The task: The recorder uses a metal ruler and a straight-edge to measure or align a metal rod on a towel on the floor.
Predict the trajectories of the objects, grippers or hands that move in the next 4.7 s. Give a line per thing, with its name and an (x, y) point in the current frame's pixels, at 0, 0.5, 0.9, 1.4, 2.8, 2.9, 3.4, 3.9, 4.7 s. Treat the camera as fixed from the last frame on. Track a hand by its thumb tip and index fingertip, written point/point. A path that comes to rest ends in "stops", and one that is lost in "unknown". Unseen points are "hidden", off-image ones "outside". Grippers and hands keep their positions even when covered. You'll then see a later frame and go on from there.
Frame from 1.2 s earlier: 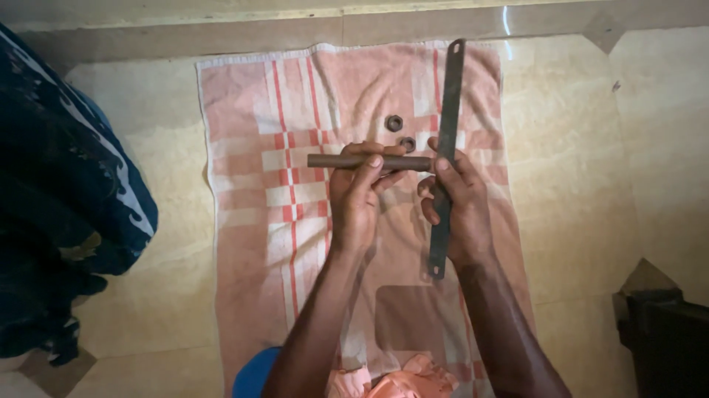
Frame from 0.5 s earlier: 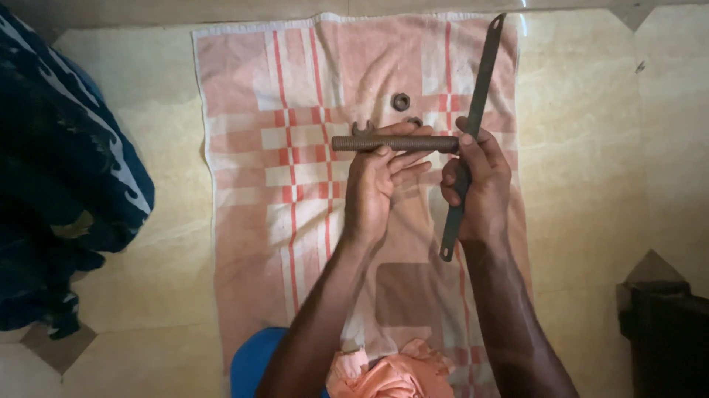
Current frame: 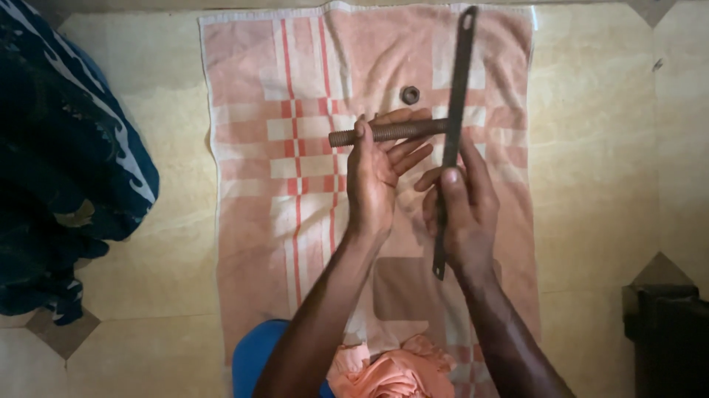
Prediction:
rusty threaded metal rod: (391, 133) (404, 136) (406, 138) (386, 119) (402, 135) (400, 133) (406, 143) (401, 139) (398, 138)
dark flat hacksaw blade: (453, 143) (420, 147) (421, 134) (425, 174) (421, 173) (415, 176) (417, 162) (411, 176) (410, 177)
left hand: (356, 123)/(407, 112) (366, 128)/(415, 109) (377, 132)/(412, 121) (336, 120)/(396, 101) (370, 128)/(415, 116) (365, 130)/(406, 114) (373, 131)/(404, 112) (369, 128)/(412, 116) (366, 131)/(400, 122)
right hand: (454, 168)/(459, 131) (419, 168)/(420, 129) (421, 151)/(420, 117) (430, 190)/(427, 150) (428, 178)/(420, 141) (419, 182)/(412, 149) (420, 166)/(411, 135) (416, 175)/(408, 142) (412, 175)/(407, 144)

